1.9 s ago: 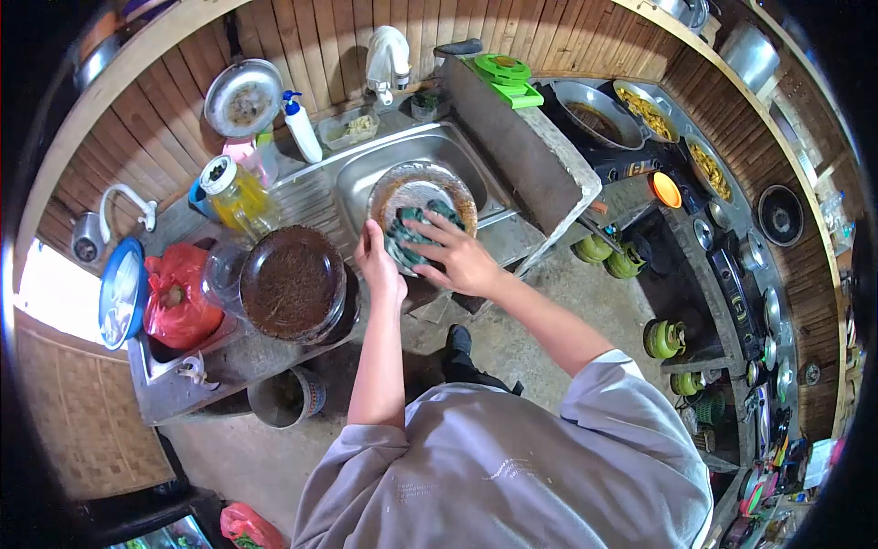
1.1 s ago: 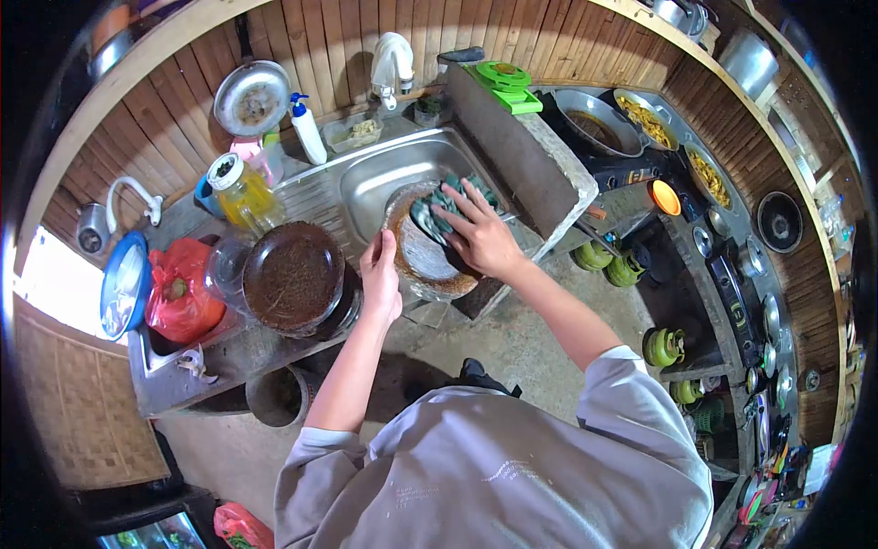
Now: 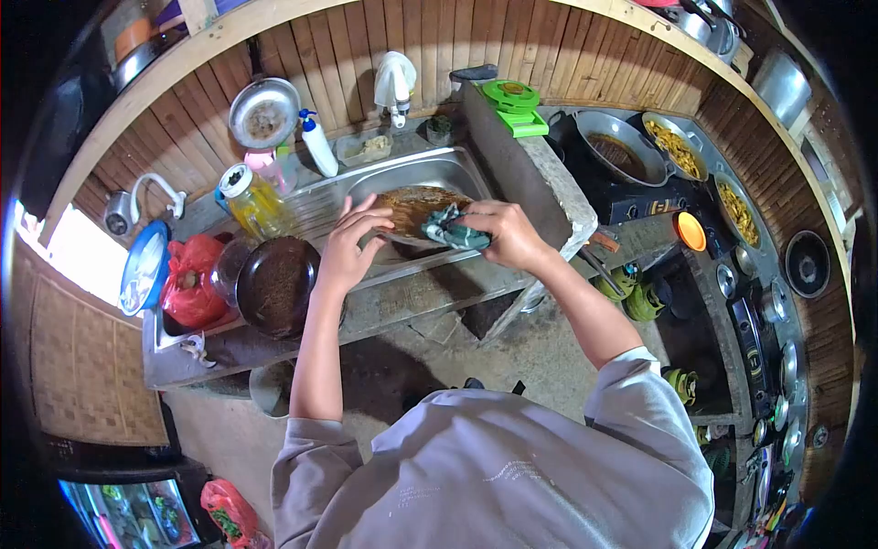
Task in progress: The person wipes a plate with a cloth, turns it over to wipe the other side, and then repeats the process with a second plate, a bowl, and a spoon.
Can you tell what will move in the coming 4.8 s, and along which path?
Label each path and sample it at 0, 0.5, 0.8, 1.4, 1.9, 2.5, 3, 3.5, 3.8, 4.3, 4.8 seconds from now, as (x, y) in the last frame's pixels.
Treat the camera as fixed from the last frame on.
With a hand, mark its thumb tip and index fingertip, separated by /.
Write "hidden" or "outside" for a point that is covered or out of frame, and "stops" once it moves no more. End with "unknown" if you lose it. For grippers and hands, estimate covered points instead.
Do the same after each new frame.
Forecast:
green checked cloth: (454, 229) (411, 213) (429, 174) (404, 229) (443, 183) (450, 204) (463, 262) (468, 267) stops
brown glass plate: (423, 214) (426, 231) (415, 228) (412, 217) (412, 224) (413, 236) (379, 230) (388, 235) (375, 220) (278, 263) (278, 290)
left hand: (386, 243)/(388, 222) (398, 237)/(404, 231) (389, 238)/(398, 236) (369, 227)/(376, 223) (372, 235)/(375, 232) (373, 245)/(376, 241) (349, 245)/(355, 240) (365, 248)/(373, 251) (349, 242)/(346, 232) (267, 305)/(266, 290) (271, 339)/(275, 325)
right hand: (481, 243)/(459, 223) (415, 254)/(411, 224) (431, 199)/(432, 179) (407, 263)/(395, 244) (445, 211)/(443, 184) (454, 226)/(453, 205) (460, 280)/(455, 260) (457, 251)/(453, 220) (407, 225)/(394, 167) (306, 269)/(299, 249) (310, 315)/(303, 298)

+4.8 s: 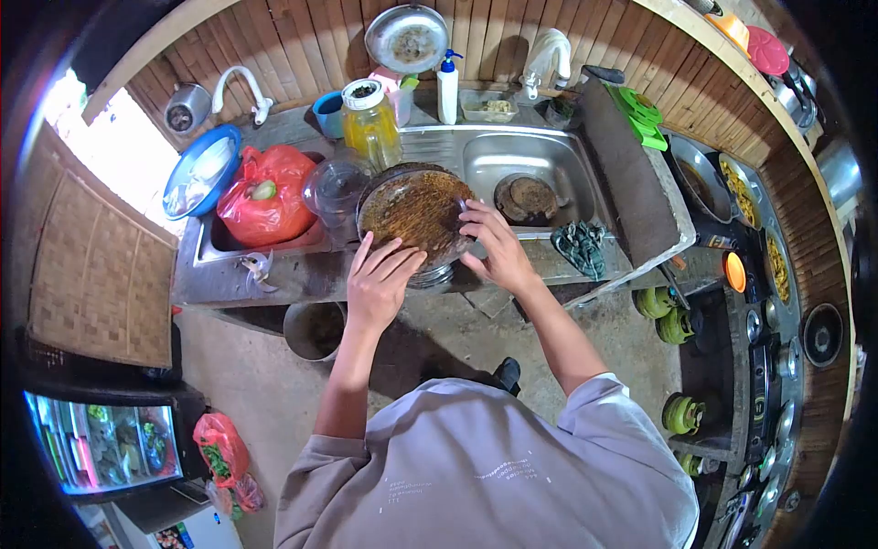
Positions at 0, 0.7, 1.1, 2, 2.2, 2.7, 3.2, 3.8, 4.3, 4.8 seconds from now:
green checked cloth: (580, 247) (580, 247) (580, 247) (580, 247) (580, 247) (580, 247) (580, 247) (580, 247) (580, 242) (572, 200)
brown glass plate: (527, 199) (527, 199) (527, 199) (528, 203) (523, 204) (524, 204) (540, 171) (563, 185) (544, 202) (568, 204)
left hand: (410, 269)/(422, 254) (434, 266)/(434, 243) (529, 259)/(537, 246) (518, 198)/(493, 190) (511, 199)/(487, 195) (509, 196)/(488, 196) (525, 145)/(499, 153) (527, 171)/(535, 174) (509, 190)/(506, 189) (530, 183)/(526, 183)
right hand: (459, 253)/(464, 233) (456, 253)/(462, 220) (531, 238)/(532, 225) (541, 198)/(550, 191) (538, 199)/(548, 192) (536, 202)/(546, 193) (559, 173)/(574, 160) (581, 216)/(593, 202) (575, 261)/(580, 239) (561, 226)/(563, 194)

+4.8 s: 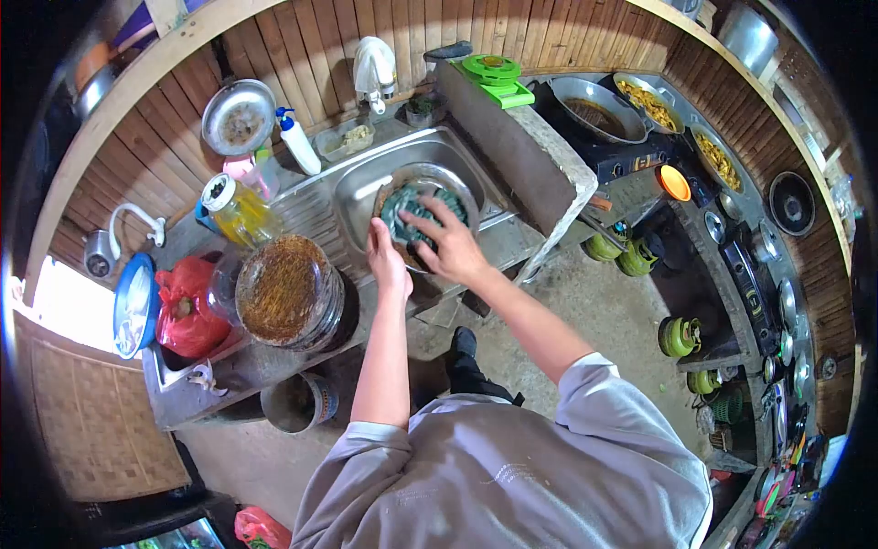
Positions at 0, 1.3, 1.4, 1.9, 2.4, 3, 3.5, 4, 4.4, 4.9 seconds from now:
green checked cloth: (418, 215) (434, 187) (432, 170) (448, 181) (455, 181) (451, 218) (472, 192) (439, 186) (426, 197) (421, 223)
brown glass plate: (425, 217) (399, 208) (411, 214) (423, 217) (439, 217) (429, 199) (424, 208) (437, 214) (435, 216) (424, 208)
left hand: (370, 219)/(378, 213) (337, 210)/(353, 204) (350, 209)/(367, 204) (359, 211)/(376, 205) (378, 208)/(396, 206) (376, 194)/(373, 177) (403, 217)/(395, 202) (407, 216)/(407, 206) (404, 225)/(404, 211) (384, 229)/(385, 218)
right hand: (420, 246)/(405, 215) (431, 218)/(416, 198) (419, 201)/(410, 176) (441, 214)/(430, 179) (441, 212)/(426, 181) (456, 247)/(432, 228) (485, 211)/(466, 188) (440, 211)/(428, 190) (423, 231)/(406, 217) (414, 256)/(399, 239)

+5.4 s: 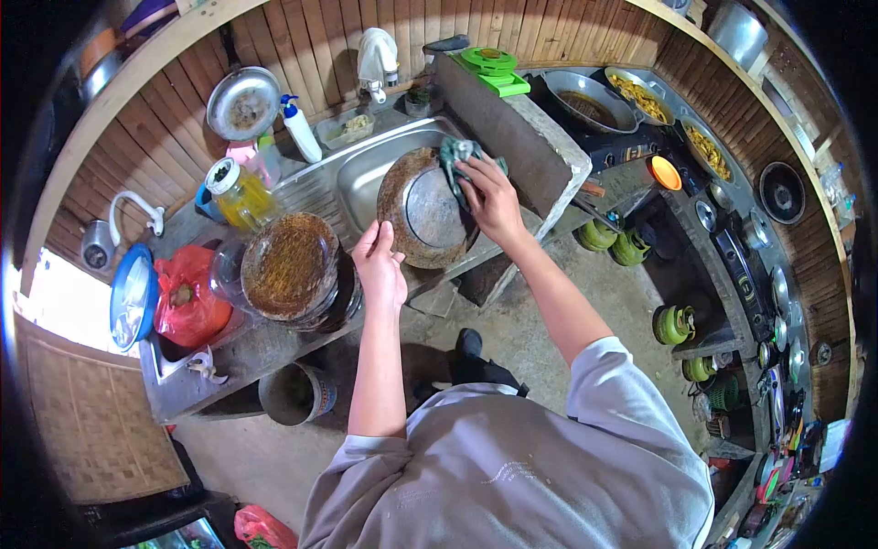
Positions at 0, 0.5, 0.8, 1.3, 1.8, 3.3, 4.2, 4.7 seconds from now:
green checked cloth: (464, 162) (450, 141) (445, 178) (482, 176) (484, 215) stops
brown glass plate: (429, 207) (426, 198) (436, 199) (419, 209) (378, 201) (296, 270) stops
left hand: (384, 221)/(382, 217) (390, 214)/(385, 205) (401, 211)/(397, 205) (382, 223)/(376, 223) (365, 229)/(358, 222) (295, 320)/(298, 306) (306, 314)/(296, 303) (369, 267)/(366, 254)
right hand: (459, 186)/(458, 164) (454, 159)/(451, 138) (444, 216)/(430, 193) (484, 198)/(475, 181) (475, 225)/(468, 217) (332, 278)/(327, 249) (322, 312)/(309, 256) (378, 263)/(376, 225)

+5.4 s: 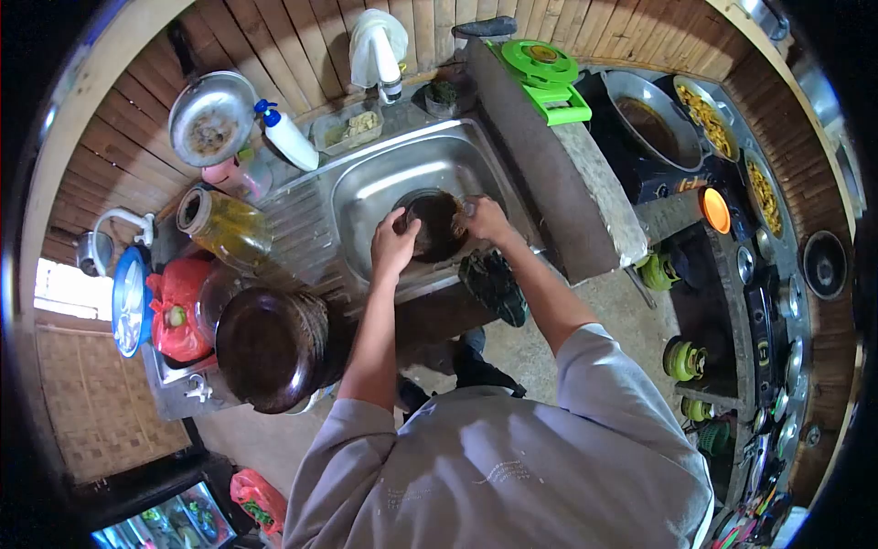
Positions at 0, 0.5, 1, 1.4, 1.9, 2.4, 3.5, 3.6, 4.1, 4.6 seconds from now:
green checked cloth: (492, 285) (492, 285) (492, 285) (492, 285) (492, 285) (496, 280) (444, 301) (469, 271) (453, 296) (427, 324)
brown glass plate: (431, 225) (427, 229) (425, 226) (411, 201) (421, 212) (413, 250) (423, 276) (420, 274) (411, 275) (403, 278)
left hand: (416, 222)/(400, 210) (411, 224)/(390, 224) (405, 213)/(382, 223) (374, 202)/(367, 208) (363, 232)/(354, 212) (359, 283)/(364, 263) (362, 342)/(350, 296) (359, 342)/(348, 294) (339, 344)/(338, 297) (307, 346)/(333, 306)
right hand: (455, 219)/(463, 204) (444, 221)/(457, 210) (442, 218)/(452, 200) (435, 203)/(453, 179) (452, 255)/(464, 245) (480, 306)/(494, 268) (457, 347)/(422, 335) (467, 321)/(442, 296) (463, 341)/(434, 324) (437, 370)/(403, 348)

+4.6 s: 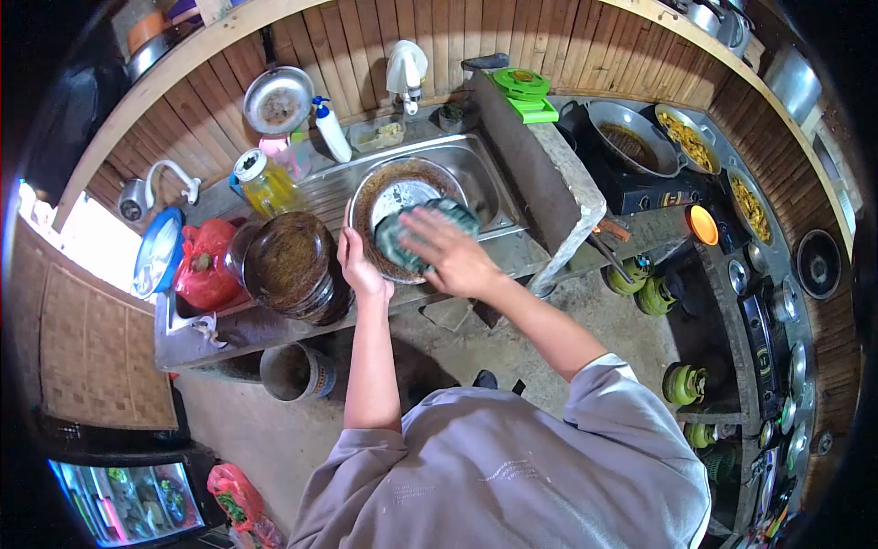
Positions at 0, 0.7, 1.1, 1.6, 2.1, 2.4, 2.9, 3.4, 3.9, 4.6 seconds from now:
green checked cloth: (423, 232) (449, 185) (421, 231) (405, 229) (402, 235) (424, 193) (425, 189) (414, 201) (438, 228) (438, 191)
brown glass plate: (409, 220) (413, 217) (399, 213) (409, 219) (406, 221) (425, 220) (422, 218) (421, 216) (405, 196) (439, 216)
left hand: (331, 225)/(356, 205) (349, 222)/(361, 203) (331, 219)/(346, 203) (343, 221)/(361, 208) (346, 221)/(361, 208) (364, 213)/(379, 201) (363, 211)/(374, 199) (359, 210)/(372, 199) (348, 200)/(352, 179) (413, 205)/(411, 196)
right hand: (427, 269)/(402, 233) (431, 214)/(431, 169) (427, 268)/(400, 236) (418, 263)/(392, 230) (434, 257)/(396, 243) (409, 227)/(393, 193) (411, 219)/(396, 189) (399, 243)/(392, 192) (454, 250)/(423, 228) (434, 223)/(434, 196)

